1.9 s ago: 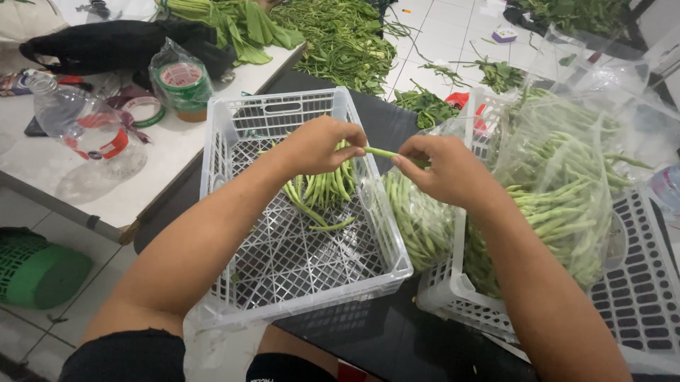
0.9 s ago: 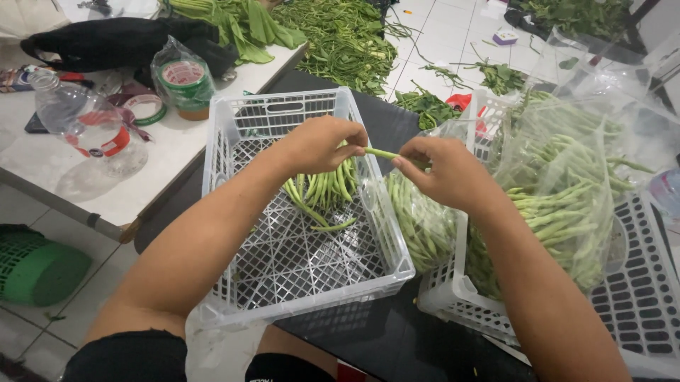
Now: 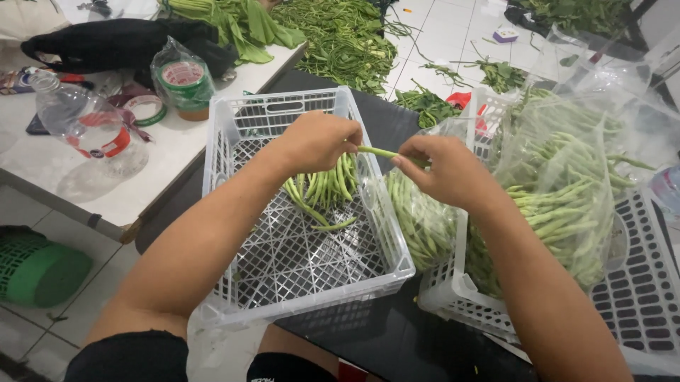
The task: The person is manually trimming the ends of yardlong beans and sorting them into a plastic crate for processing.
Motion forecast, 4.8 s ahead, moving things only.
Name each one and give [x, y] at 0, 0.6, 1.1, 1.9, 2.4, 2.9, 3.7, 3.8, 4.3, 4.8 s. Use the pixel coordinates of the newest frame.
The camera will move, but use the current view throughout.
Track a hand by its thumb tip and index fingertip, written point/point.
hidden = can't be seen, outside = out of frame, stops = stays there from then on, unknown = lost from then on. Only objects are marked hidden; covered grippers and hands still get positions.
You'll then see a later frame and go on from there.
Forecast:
green bean pod: [381, 153] [382, 152] [383, 152] [384, 153] [385, 154] [387, 159] stops
left hand: [356, 152]/[352, 147] [360, 150]/[358, 150] [363, 151]/[363, 149] [371, 145]/[363, 148] [370, 146]/[360, 152] [366, 164]/[368, 166] [370, 170]/[372, 172] [369, 169]/[370, 168] [365, 166]/[363, 164] [375, 166]/[375, 165]
right hand: [398, 160]/[396, 157] [400, 160]/[398, 159] [398, 163]/[396, 160] [394, 166]/[393, 162] [398, 165]/[395, 161] [401, 167]/[398, 162] [403, 169]/[398, 164] [404, 169]/[400, 163] [398, 173]/[394, 167] [386, 173]/[390, 167]

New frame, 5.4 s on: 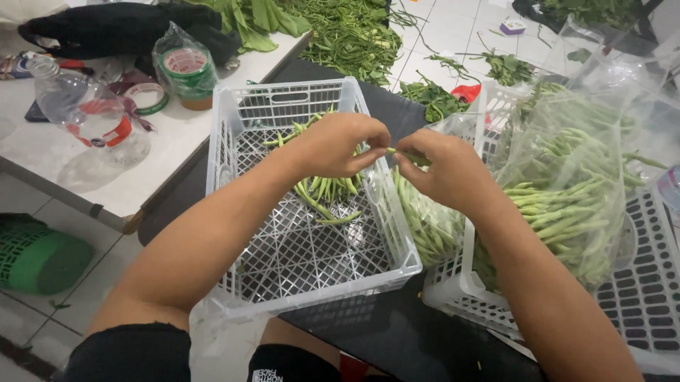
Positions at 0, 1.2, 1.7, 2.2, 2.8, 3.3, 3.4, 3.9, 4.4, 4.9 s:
left hand: [383, 153]/[384, 151] [392, 153]/[392, 157] [398, 157]/[394, 161] [391, 149]/[386, 155] [392, 154]/[393, 155] [392, 156]/[396, 156] [392, 158]/[396, 157] [390, 152]/[395, 154] [393, 154]/[395, 153] [385, 142]/[392, 146]
right hand: [399, 160]/[398, 151] [405, 155]/[401, 153] [405, 155]/[401, 158] [405, 154]/[395, 155] [399, 155]/[395, 153] [397, 156]/[393, 156] [397, 155]/[392, 156] [399, 152]/[392, 154] [397, 153]/[396, 159] [395, 147]/[396, 155]

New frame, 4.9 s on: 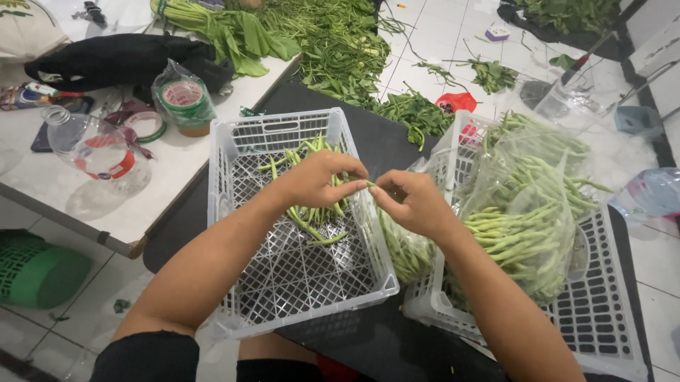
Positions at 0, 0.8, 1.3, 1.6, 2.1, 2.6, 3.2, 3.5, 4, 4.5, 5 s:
left hand: [364, 184]/[370, 186] [364, 185]/[371, 186] [369, 191]/[369, 189] [371, 192]/[371, 191] [368, 185]/[369, 185] [367, 185]/[368, 187] [366, 181]/[369, 182] [363, 178]/[367, 176] [372, 188]/[373, 184] [367, 181]/[368, 179] [349, 176]/[356, 150]
right hand: [373, 188]/[374, 194] [375, 192]/[372, 197] [373, 191]/[369, 192] [374, 190]/[371, 193] [379, 194]/[374, 196] [380, 192]/[372, 195] [380, 185]/[373, 183] [379, 186]/[375, 180] [382, 190]/[375, 184] [382, 185]/[381, 177] [375, 188]/[377, 178]

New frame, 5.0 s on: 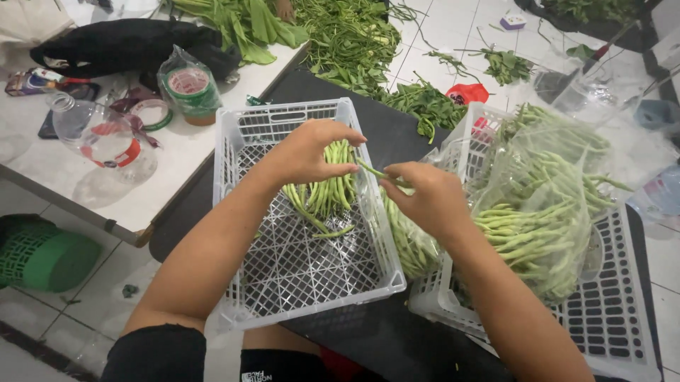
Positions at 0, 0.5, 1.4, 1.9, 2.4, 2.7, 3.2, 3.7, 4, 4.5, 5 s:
green bean pod: [381, 175] [324, 225] stops
green bean pod: hidden hidden hidden hidden hidden [428, 147] [468, 126] [398, 154] [396, 151] [393, 152] [384, 155]
small clear plastic bag of beans: [414, 227] [414, 227] [414, 227] [414, 217] [413, 213] [411, 212] [416, 211] [412, 219] stops
left hand: [357, 169]/[365, 143] [353, 164]/[365, 144] [338, 181]/[338, 174] [349, 169]/[351, 164] [351, 162]/[354, 154] [353, 159]/[359, 152] [370, 175]/[393, 156] [372, 180]/[386, 163] [376, 178]/[394, 158] [374, 171]/[388, 151] [372, 166]/[376, 157]
right hand: [384, 182]/[386, 171] [415, 160]/[416, 165] [411, 219]/[416, 205] [414, 215]/[417, 213] [413, 184]/[429, 195] [434, 152]/[440, 160] [474, 137]/[465, 133] [404, 164]/[393, 146] [400, 166]/[394, 144] [399, 164]/[392, 146] [393, 169]/[382, 151]

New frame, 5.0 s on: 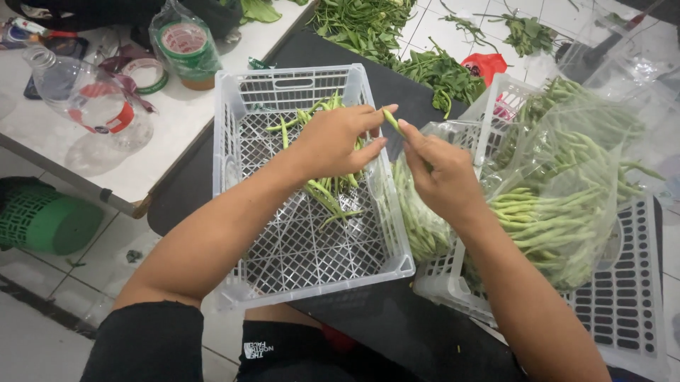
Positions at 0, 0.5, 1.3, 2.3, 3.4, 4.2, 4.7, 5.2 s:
green bean pod: [401, 129] [403, 131] [432, 119] [386, 124] [382, 123] [383, 140] [388, 146] [384, 151]
left hand: [387, 143]/[391, 132] [381, 140]/[406, 110] [407, 145]/[403, 126] [389, 116]/[396, 129] [393, 121]/[402, 142] [392, 123]/[400, 144] [403, 132]/[406, 157] [402, 131]/[412, 149]
right hand: [409, 146]/[399, 125] [414, 145]/[401, 126] [436, 134]/[431, 125] [394, 153]/[400, 179] [385, 160]/[393, 190] [383, 174]/[390, 204] [379, 172]/[388, 196] [380, 173]/[385, 193]

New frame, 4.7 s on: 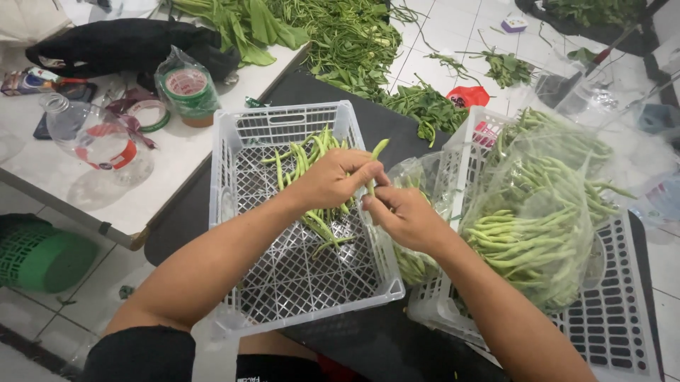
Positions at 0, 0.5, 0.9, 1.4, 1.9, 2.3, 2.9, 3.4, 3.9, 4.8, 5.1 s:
green bean pod: [371, 175] [368, 180] [381, 169] [348, 123] [318, 143] [309, 149] hidden hidden hidden hidden hidden
green bean pod: hidden hidden hidden hidden hidden hidden hidden [421, 178] [465, 148] [380, 162] [376, 167]
left hand: [383, 162]/[388, 185] [381, 161]/[393, 177] [385, 168]/[396, 187] [360, 139]/[354, 163] [329, 140]/[309, 162] [319, 146]/[300, 162] [331, 156]/[324, 163] [364, 173]/[358, 181] [379, 183]/[369, 199] [373, 154]/[381, 166] [372, 150]/[379, 161]
right hand: [365, 199]/[374, 221] [365, 200]/[372, 218] [374, 190]/[374, 214] [408, 173]/[398, 202] [401, 215]/[419, 238] [414, 199]/[419, 190] [395, 221]/[411, 202] [412, 200]/[425, 180] [479, 143]/[468, 138] [388, 172]/[380, 172] [369, 191]/[365, 198]

